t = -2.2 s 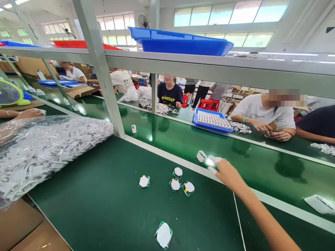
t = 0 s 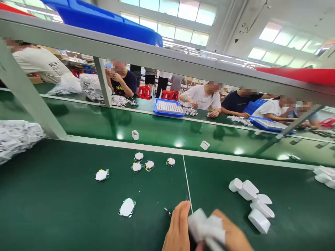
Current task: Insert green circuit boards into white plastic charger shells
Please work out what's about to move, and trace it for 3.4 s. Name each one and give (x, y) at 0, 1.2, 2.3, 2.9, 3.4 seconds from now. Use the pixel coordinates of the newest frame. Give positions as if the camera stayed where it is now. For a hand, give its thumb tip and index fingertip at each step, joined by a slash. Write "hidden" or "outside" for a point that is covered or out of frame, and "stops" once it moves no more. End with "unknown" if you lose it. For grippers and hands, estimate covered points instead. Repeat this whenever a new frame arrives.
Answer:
white plastic charger shell: (198, 224) (145, 228) (170, 158) (166, 155) (169, 156)
green circuit board: (171, 162) (174, 161) (179, 159) (173, 158) (175, 157)
left hand: (188, 232)/(189, 206) (152, 234)/(149, 210) (175, 168)/(179, 140) (172, 166)/(176, 139) (169, 164)/(176, 141)
right hand: (196, 245)/(188, 250) (169, 162)/(170, 161) (183, 171)/(186, 151) (175, 173)/(178, 155) (175, 170)/(179, 156)

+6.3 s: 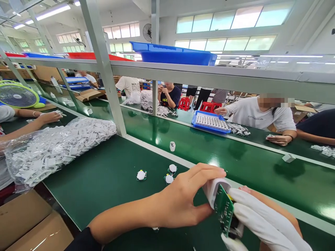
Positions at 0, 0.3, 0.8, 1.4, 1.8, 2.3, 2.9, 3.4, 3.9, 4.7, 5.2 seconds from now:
white plastic charger shell: (216, 193) (214, 190) (212, 191) (212, 189) (211, 182) (217, 183) (218, 185) (219, 189) (215, 182) (216, 182) (215, 192)
green circuit board: (226, 211) (241, 214) (233, 212) (223, 200) (221, 190) (222, 186) (220, 185) (219, 189) (218, 184) (219, 190) (219, 194)
left hand: (216, 206)/(230, 176) (215, 203)/(229, 171) (209, 199)/(226, 170) (212, 200)/(230, 170) (211, 194)/(230, 167) (216, 187)/(230, 164) (220, 193)/(228, 168) (214, 187)/(230, 173) (205, 177)/(223, 169) (210, 181)/(226, 179) (209, 187)/(227, 179)
right hand: (236, 224)/(246, 202) (241, 230)/(261, 207) (236, 238)/(240, 209) (218, 215)/(228, 197) (216, 204)/(226, 187) (220, 196)/(220, 166) (216, 190)/(212, 167) (210, 195)/(216, 166) (226, 193)/(214, 186) (214, 188)/(216, 190) (224, 191)/(219, 198)

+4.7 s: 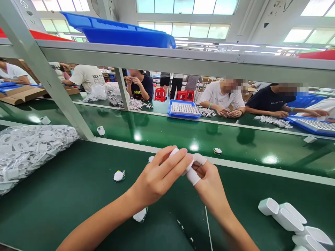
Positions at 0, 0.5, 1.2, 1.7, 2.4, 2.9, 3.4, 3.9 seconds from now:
white plastic charger shell: (183, 162) (183, 170) (185, 171) (184, 165) (171, 155) (176, 160) (179, 157) (178, 160)
green circuit board: (185, 168) (186, 172) (188, 171) (182, 165) (173, 155) hidden hidden hidden
left hand: (178, 163)/(189, 157) (177, 168)/(190, 157) (180, 169)/(191, 159) (180, 167)/(191, 159) (165, 150)/(174, 145) (179, 161)/(186, 163) (171, 160)/(185, 152) (168, 159)/(183, 148)
right hand: (182, 168)/(184, 169) (190, 168)/(186, 175) (184, 170)/(184, 163) (180, 169)/(181, 170) (180, 165)/(176, 163) (172, 167)/(176, 168) (177, 163)/(177, 169) (181, 162)/(181, 172)

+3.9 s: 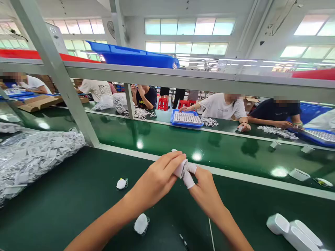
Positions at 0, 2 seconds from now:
white plastic charger shell: (181, 168) (188, 151)
left hand: (171, 167)/(185, 156) (201, 149)/(199, 143)
right hand: (184, 171)/(184, 180) outside

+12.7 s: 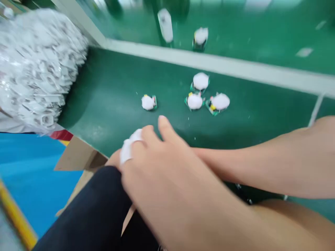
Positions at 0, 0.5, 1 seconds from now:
green circuit board: (200, 38) (202, 52) (190, 81)

